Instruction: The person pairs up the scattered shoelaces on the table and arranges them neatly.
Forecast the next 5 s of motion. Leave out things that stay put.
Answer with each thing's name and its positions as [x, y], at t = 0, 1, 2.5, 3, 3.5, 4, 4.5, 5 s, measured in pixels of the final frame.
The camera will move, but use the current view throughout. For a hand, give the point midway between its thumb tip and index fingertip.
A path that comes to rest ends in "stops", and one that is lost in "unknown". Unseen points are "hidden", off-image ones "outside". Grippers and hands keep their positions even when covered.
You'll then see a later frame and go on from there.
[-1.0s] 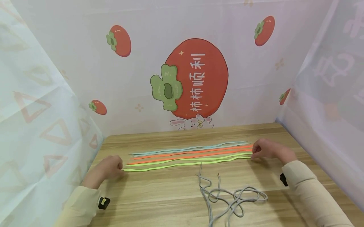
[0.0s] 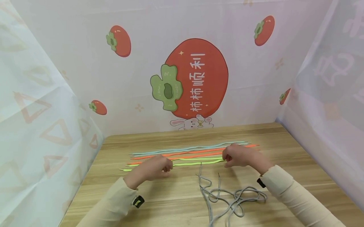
gray shoelace: [223, 198] [219, 196] [217, 185] [220, 183] [222, 180] [227, 174] [224, 166] [223, 164]
left hand: [166, 175] [198, 179] [174, 175] [159, 177] [153, 180] [143, 180] [133, 180] [123, 182]
right hand: [225, 165] [204, 182] [211, 173] [218, 174] [220, 173] [226, 171] [229, 167] [235, 165]

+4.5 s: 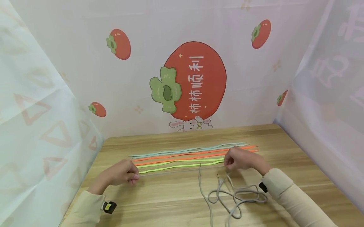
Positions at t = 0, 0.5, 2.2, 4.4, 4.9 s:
gray shoelace: [223, 167] [222, 165] [198, 165] [190, 151] [189, 146]
left hand: [133, 181] [123, 184] unknown
right hand: [228, 168] [233, 165] [266, 161] unknown

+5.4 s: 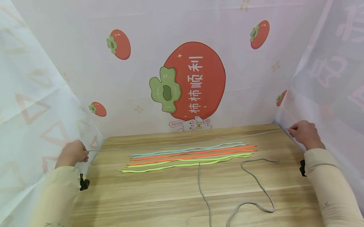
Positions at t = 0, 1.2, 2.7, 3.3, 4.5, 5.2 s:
gray shoelace: [229, 221] [229, 221] [229, 221] [229, 221] [227, 223] [200, 218]
left hand: [81, 156] [96, 150] [99, 162] [117, 158] [181, 208] [197, 207]
right hand: [289, 131] [275, 131] unknown

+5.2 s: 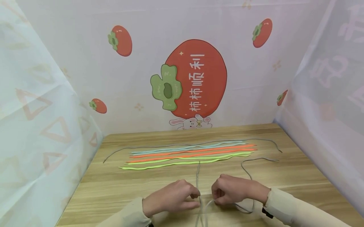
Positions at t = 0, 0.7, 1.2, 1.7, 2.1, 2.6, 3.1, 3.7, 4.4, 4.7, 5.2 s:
gray shoelace: [199, 216] [192, 210] [188, 209] [184, 205] [181, 195] [181, 191] [185, 185] [185, 180] [185, 172] [185, 169] [183, 165]
left hand: [197, 205] [201, 198] [199, 198] [190, 197] [182, 197] [171, 197] [160, 194] [145, 192] [121, 187] [112, 183] [98, 179]
right hand: [214, 203] [204, 196] [199, 198] [203, 197] [210, 195] [221, 188] [234, 178] [241, 171] [250, 164] [254, 160] [262, 156]

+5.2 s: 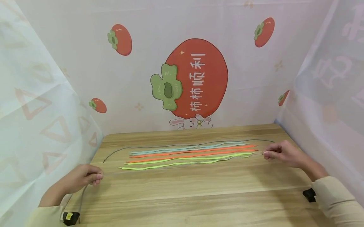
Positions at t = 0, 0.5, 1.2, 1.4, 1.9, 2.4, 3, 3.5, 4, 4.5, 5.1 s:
gray shoelace: [183, 166] [185, 162] [187, 158] [187, 157] [187, 153] [188, 147] [188, 138] [189, 136] [190, 136] [189, 138] [189, 141]
left hand: [98, 180] [92, 178] [92, 174] [87, 173] [81, 166] [75, 158] [83, 151] [92, 147] [98, 144] [101, 145] [104, 147]
right hand: [263, 157] [274, 152] [283, 148] [284, 147] [284, 142] [292, 140] [286, 134] [280, 131] [276, 131] [272, 132] [268, 134]

